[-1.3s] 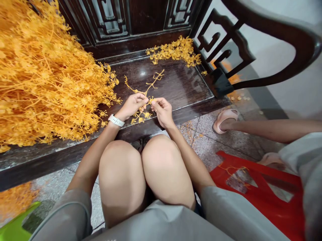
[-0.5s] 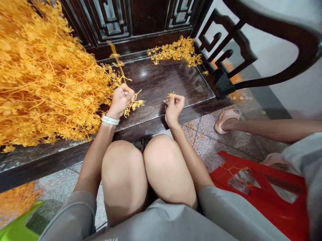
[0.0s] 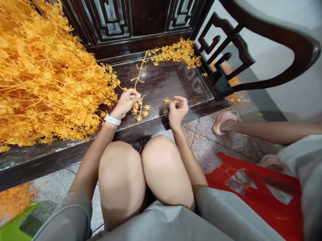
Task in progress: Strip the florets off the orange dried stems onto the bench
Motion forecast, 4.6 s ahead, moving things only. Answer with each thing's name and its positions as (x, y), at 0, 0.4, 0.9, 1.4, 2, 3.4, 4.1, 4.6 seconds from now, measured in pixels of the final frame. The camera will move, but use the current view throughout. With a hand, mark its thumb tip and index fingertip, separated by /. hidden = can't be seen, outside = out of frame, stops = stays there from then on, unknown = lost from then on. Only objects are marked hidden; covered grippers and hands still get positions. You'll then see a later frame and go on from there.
orange branched stem: (136, 86) (137, 85) (134, 85) (149, 93) (152, 94) (131, 75) (144, 86) (146, 88)
small orange floret: (167, 101) (168, 87) hidden hidden hidden hidden hidden hidden
small orange floret: hidden hidden hidden hidden (160, 108) (166, 98) hidden hidden
left hand: (143, 95)/(138, 96) (147, 95)/(141, 96) (147, 99)/(142, 96) (156, 106)/(152, 107) (158, 111)/(151, 111) (139, 96)/(136, 93) (146, 100)/(143, 97) (148, 99)/(149, 95)
right hand: (171, 102)/(174, 98) (164, 108)/(175, 91) (155, 103)/(156, 97) (158, 102)/(158, 105) (160, 101)/(160, 106) (165, 104)/(167, 97) (165, 105)/(168, 95) (151, 103)/(150, 97)

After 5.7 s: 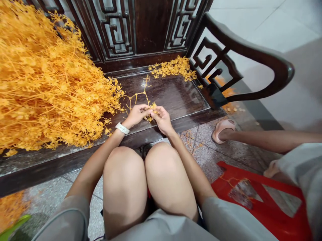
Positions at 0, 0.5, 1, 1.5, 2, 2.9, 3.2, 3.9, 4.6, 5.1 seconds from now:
orange branched stem: (144, 98) (121, 83) (132, 84) (134, 86) (137, 91) (142, 105) (140, 93) (138, 90) (139, 92) (139, 94)
small orange floret: (153, 107) (159, 112) (161, 109) (159, 112) hidden hidden hidden hidden hidden hidden
left hand: (155, 111)/(152, 111) (133, 99)/(130, 101) (140, 100)/(138, 102) (142, 102)/(139, 104) (148, 107)/(143, 108) (158, 120)/(149, 123) (151, 108)/(146, 113) (149, 103)/(146, 107) (154, 108)/(146, 110) (150, 107)/(146, 112)
right hand: (151, 113)/(153, 110) (157, 111)/(158, 111) (159, 108)/(164, 105) (162, 118)/(164, 112) (157, 116)/(158, 111) (160, 112)/(161, 116) (162, 110)/(163, 110) (156, 116)/(164, 102) (153, 116)/(152, 120) (154, 118)/(158, 124)

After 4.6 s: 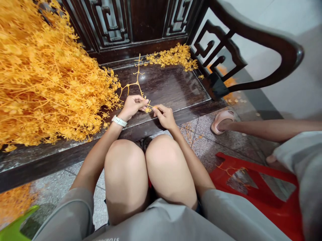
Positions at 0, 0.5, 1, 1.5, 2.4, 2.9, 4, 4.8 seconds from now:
orange branched stem: (137, 84) (138, 85) (134, 84) (119, 75) (133, 85) (140, 96) (127, 89) (129, 99)
left hand: (153, 100)/(145, 103) (149, 100)/(145, 104) (146, 101)/(144, 104) (134, 89)/(131, 92) (151, 100)/(150, 102) (156, 109)/(155, 101) (128, 92)/(127, 98) (129, 86)/(127, 92)
right hand: (153, 109)/(152, 113) (153, 110)/(157, 117) (153, 111)/(157, 118) (157, 111)/(157, 108) (148, 113)/(149, 103) (150, 111)/(154, 116) (160, 107)/(165, 116) (156, 109)/(162, 91)

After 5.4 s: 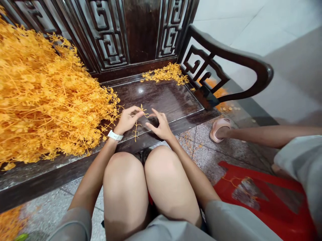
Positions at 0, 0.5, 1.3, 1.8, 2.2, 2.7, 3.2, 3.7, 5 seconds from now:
orange branched stem: (138, 118) (148, 118) (147, 102) (170, 116) hidden hidden hidden hidden hidden
left hand: (145, 113)/(143, 114) (144, 111)/(143, 112) (141, 116)/(141, 117) (134, 108)/(138, 110) (136, 110)/(137, 112) (140, 113)/(136, 111) (93, 105)/(69, 81) (94, 109)/(71, 87) (87, 112)/(68, 95)
right hand: (146, 124)/(150, 108) (155, 115)/(154, 117) (155, 115)/(157, 111) (175, 114)/(168, 112) unknown

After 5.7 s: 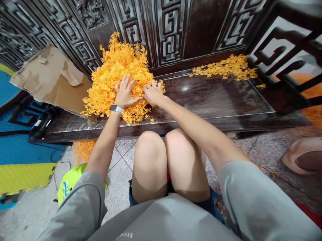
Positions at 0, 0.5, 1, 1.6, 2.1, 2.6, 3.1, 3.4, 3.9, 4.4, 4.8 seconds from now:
orange branched stem: hidden (148, 84) (172, 75) (209, 61) (187, 86) (179, 107) (180, 107) (176, 104) (176, 103) (170, 100) (170, 99)
small orange floret: hidden hidden hidden hidden hidden hidden hidden hidden (199, 105) (222, 103) (200, 102)
left hand: (144, 98)/(136, 81) (134, 91)/(124, 73) (130, 90)/(110, 72) (126, 91)/(101, 76) (155, 99)/(163, 79) (183, 113)/(187, 107) (193, 110)/(191, 112) (187, 105)/(185, 109) (183, 102)/(181, 106) (177, 101)/(176, 105) (176, 100)/(176, 103)
right hand: (143, 95)/(142, 91) (150, 80)/(152, 84) unknown

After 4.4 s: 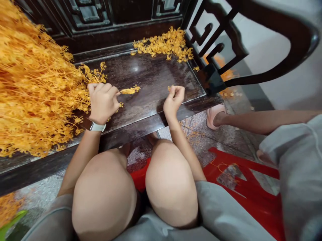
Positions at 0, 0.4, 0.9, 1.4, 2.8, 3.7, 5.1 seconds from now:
orange branched stem: (108, 92) (107, 91) (111, 91) (111, 93) (101, 82) (112, 88) (103, 82)
small orange floret: (170, 88) (148, 88) hidden hidden hidden hidden hidden
small orange floret: hidden hidden hidden (147, 95) (157, 94) hidden hidden
left hand: (118, 93)/(120, 98) (116, 90)/(118, 94) (122, 92)/(124, 96) (119, 91)/(123, 95) (100, 78)/(99, 87) (120, 90)/(122, 93) (109, 81)/(110, 87)
right hand: (172, 84)/(166, 85) (153, 94)/(156, 80) (149, 95)/(151, 83) (147, 94)/(148, 97) (153, 93)/(152, 92) (153, 96)/(161, 78) (150, 94)/(152, 86)

